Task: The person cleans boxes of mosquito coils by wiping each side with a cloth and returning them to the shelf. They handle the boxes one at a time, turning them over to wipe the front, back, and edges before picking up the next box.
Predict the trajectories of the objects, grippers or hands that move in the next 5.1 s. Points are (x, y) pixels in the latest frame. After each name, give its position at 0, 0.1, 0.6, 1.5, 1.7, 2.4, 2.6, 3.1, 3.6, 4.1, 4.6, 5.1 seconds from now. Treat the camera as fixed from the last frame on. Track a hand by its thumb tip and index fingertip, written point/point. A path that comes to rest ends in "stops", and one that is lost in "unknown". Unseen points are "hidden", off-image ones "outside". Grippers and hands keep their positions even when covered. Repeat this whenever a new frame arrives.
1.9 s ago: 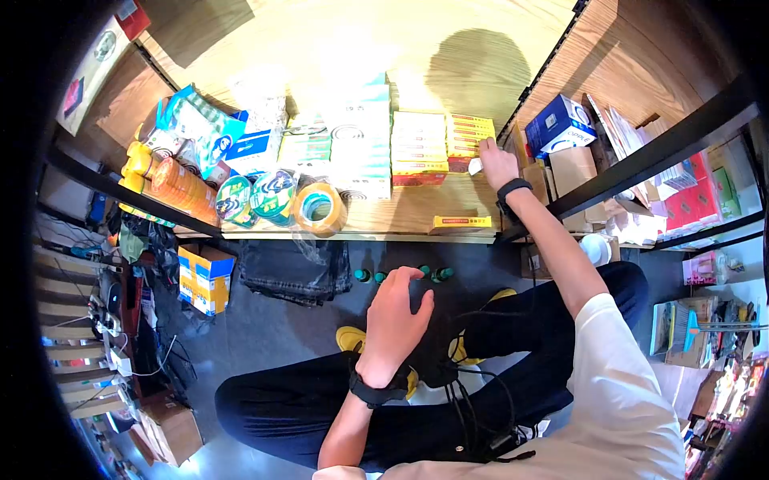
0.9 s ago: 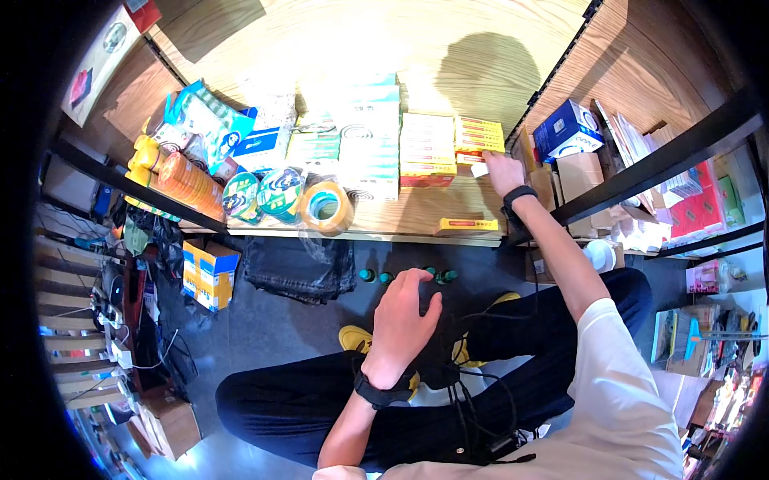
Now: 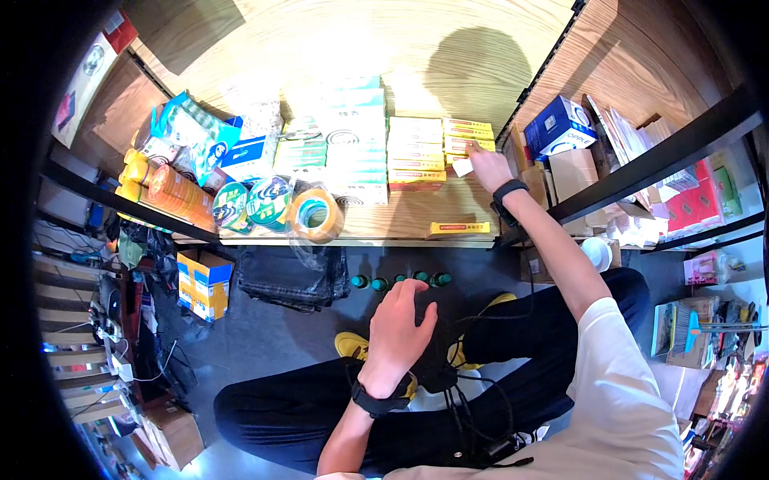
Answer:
white cloth: (463, 167) (462, 167) (464, 161) (479, 146) (509, 176) (545, 207) (482, 269) (505, 244) (503, 227) (508, 219) (503, 220) (465, 255)
red and yellow mosquito coil box: (461, 154) (460, 153) (458, 164) (470, 156) (440, 210) (456, 271) (453, 298) (455, 286) (442, 271) (431, 258) (463, 276) (404, 247)
left hand: (431, 303)/(423, 286) (430, 303)/(421, 286) (427, 302)/(419, 285) (419, 300)/(405, 280) (417, 293)/(366, 256) (443, 294)/(432, 263) (448, 299)/(438, 265) (449, 299)/(442, 273) (438, 301)/(423, 277) (413, 305)/(409, 265) (444, 305)/(438, 273) (397, 287)/(399, 253)
right hand: (475, 160)/(470, 141) (475, 161)/(472, 145) (473, 163)/(475, 145) (491, 136)/(491, 135) (497, 175)/(487, 155) (538, 217)/(536, 171) (488, 265)/(470, 228) (513, 238)/(496, 207) (511, 230)/(497, 206) (494, 237)/(493, 198) (515, 231)/(498, 185) (485, 272)/(470, 215)

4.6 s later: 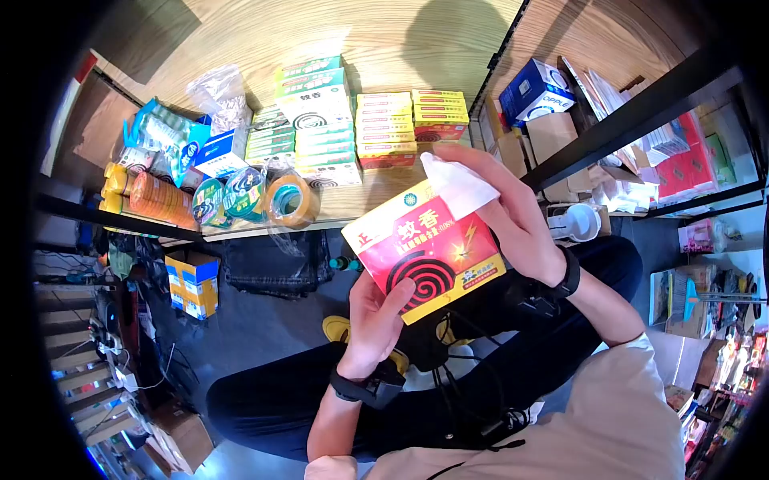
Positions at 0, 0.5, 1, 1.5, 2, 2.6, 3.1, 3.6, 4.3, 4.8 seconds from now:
white cloth: (459, 186) (421, 227) (404, 240) (459, 175) (381, 332) (378, 320) (377, 354) (440, 210) (478, 173) (440, 182)
red and yellow mosquito coil box: (424, 250) (354, 226) (410, 238) (407, 231) (369, 263) (411, 261) (397, 278) (321, 274) (405, 200) (423, 189)
left hand: (408, 282)/(401, 249) (351, 267)/(354, 230) (415, 286)/(409, 252) (395, 275)/(385, 233) (315, 277)/(382, 240) (329, 273)/(385, 235) (331, 268)/(409, 241) (241, 276)/(313, 210) (415, 278)/(340, 228) (409, 280)/(388, 241)
right hand: (475, 197)/(450, 148) (446, 244)/(421, 183) (424, 246)/(391, 197) (455, 205)/(448, 176) (408, 322)/(369, 298) (409, 302)/(365, 273) (408, 338)/(368, 329) (458, 217)/(435, 188) (469, 184)/(459, 158) (444, 175)/(438, 171)

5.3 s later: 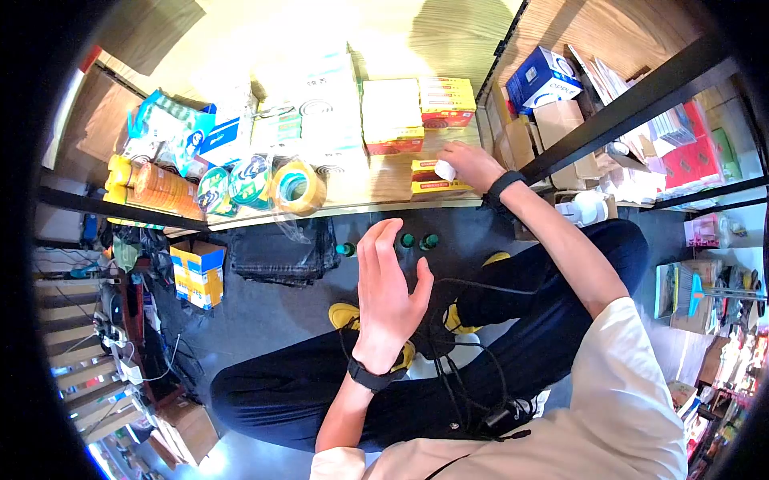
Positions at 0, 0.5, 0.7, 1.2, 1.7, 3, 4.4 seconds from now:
white cloth: (445, 170) (464, 118) (461, 108) (451, 120) (448, 115) (498, 181) (418, 225)
red and yellow mosquito coil box: (448, 115) (448, 115) (448, 115) (437, 115) (436, 114) (399, 259) (428, 234)
left hand: (417, 259)/(397, 219) (414, 258)/(394, 219) (405, 262)/(385, 224) (403, 260)/(384, 225) (404, 258)/(391, 227) (406, 277)/(383, 237) (418, 258)/(402, 235)
right hand: (453, 163)/(446, 159) (463, 119)/(465, 111) (468, 103)/(455, 95) (457, 109)/(453, 100) (452, 103)/(450, 96) (472, 191)/(450, 157) (446, 236)/(431, 214)

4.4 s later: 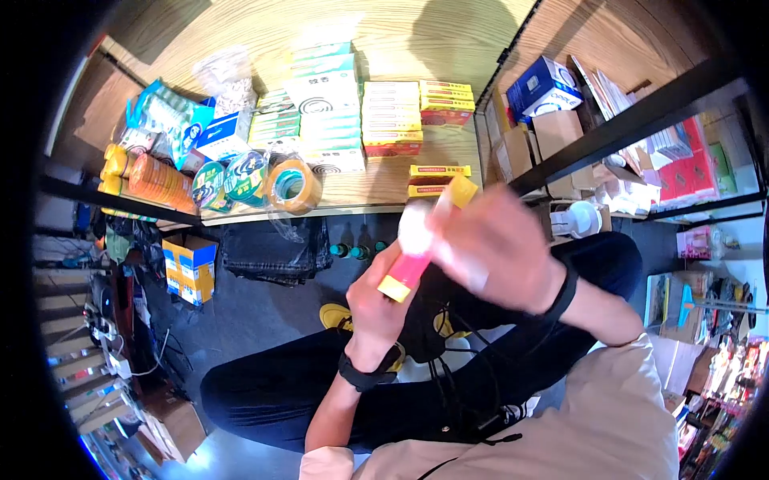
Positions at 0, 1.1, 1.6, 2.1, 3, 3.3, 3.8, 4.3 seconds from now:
white cloth: (419, 232) (498, 199) (454, 211) (421, 262) (502, 178) (480, 188) (460, 182) (425, 237)
red and yellow mosquito coil box: (427, 240) (421, 243) (387, 229) (372, 221) (402, 233) (394, 230) (380, 220) (359, 214)
left hand: (416, 264)/(401, 240) (376, 254)/(390, 228) (354, 241)/(377, 222) (346, 240)/(367, 217) (366, 253)/(375, 221) (366, 249)/(380, 225) (373, 258)/(366, 219) (377, 257)/(360, 217)
right hand: (446, 244)/(433, 222) (487, 200)/(478, 180) (466, 213)/(472, 186) (437, 254)/(439, 237) (496, 156)/(501, 151) (498, 175)/(472, 149) (462, 205)/(464, 174) (438, 255)/(439, 234)

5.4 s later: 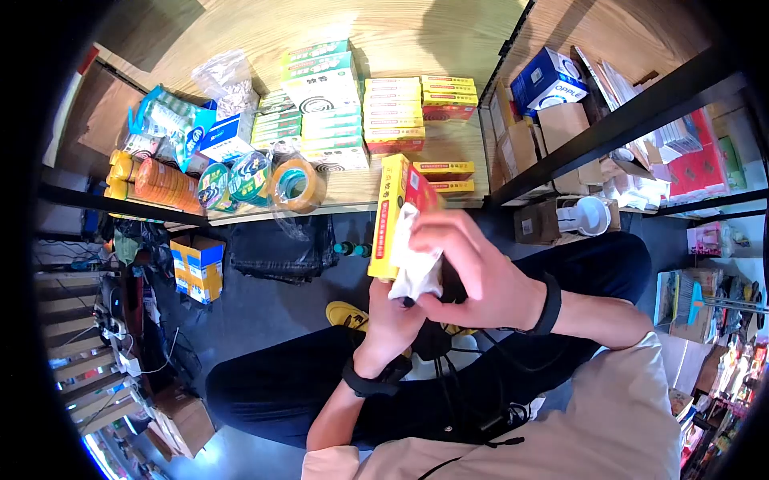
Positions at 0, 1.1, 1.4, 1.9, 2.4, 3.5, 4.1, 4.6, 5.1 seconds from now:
white cloth: (415, 258) (430, 164) (379, 229) (422, 189) (394, 218) (400, 222) (504, 154) (519, 233) (513, 203)
red and yellow mosquito coil box: (402, 216) (419, 229) (439, 222) (383, 213) (391, 215) (357, 214) (366, 209) (465, 270) (460, 247)
left hand: (435, 290)/(425, 256) (424, 280)/(397, 228) (441, 303)/(423, 246) (350, 258)/(367, 213) (358, 257)/(373, 217) (333, 244)/(350, 212) (366, 255)/(356, 214) (461, 304)/(452, 263) (449, 284)/(434, 246)
right hand: (424, 298)/(414, 240) (477, 204)/(441, 155) (430, 263)/(390, 229) (448, 219)/(424, 180) (436, 258)/(404, 225) (439, 254)/(403, 223) (536, 140)/(513, 138) (499, 265)/(483, 234) (487, 218)/(483, 195)

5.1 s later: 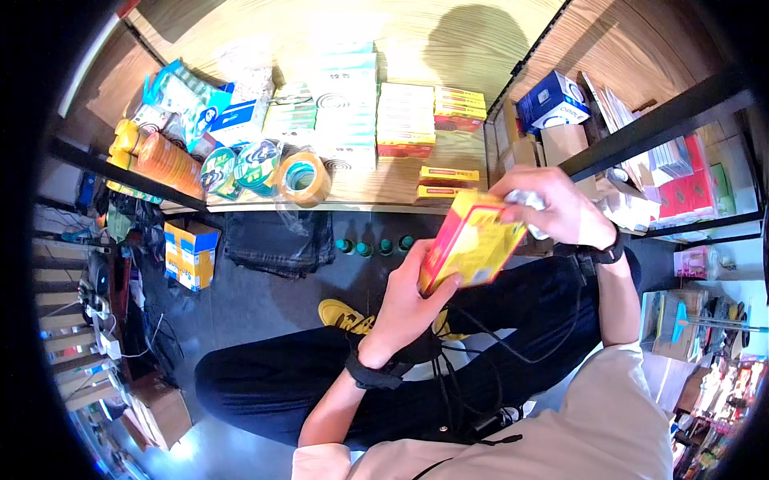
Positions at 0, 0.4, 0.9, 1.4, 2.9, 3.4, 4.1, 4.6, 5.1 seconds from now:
white cloth: (525, 204) (500, 140) (450, 154) (475, 130) hidden (530, 152) (490, 200) (513, 195) (499, 203)
red and yellow mosquito coil box: (473, 241) (461, 128) (437, 154) (443, 133) (424, 238) (473, 138) (414, 209) (399, 219) (426, 178)
left hand: (460, 277)/(447, 240) (437, 267)/(429, 235) (442, 273)/(441, 252) (435, 263)/(428, 238) (404, 241)/(419, 236) (402, 243)/(424, 243) (408, 246)/(383, 215) (358, 228)/(382, 213) (404, 237)/(418, 225)
right hand: (502, 215)/(497, 195) (495, 132)/(494, 121) (448, 155)/(454, 148) (466, 126)/(466, 113) (461, 245)/(449, 228) (500, 123)/(499, 117) (461, 189)/(448, 174) (487, 151)/(472, 158) (462, 176)/(458, 158)

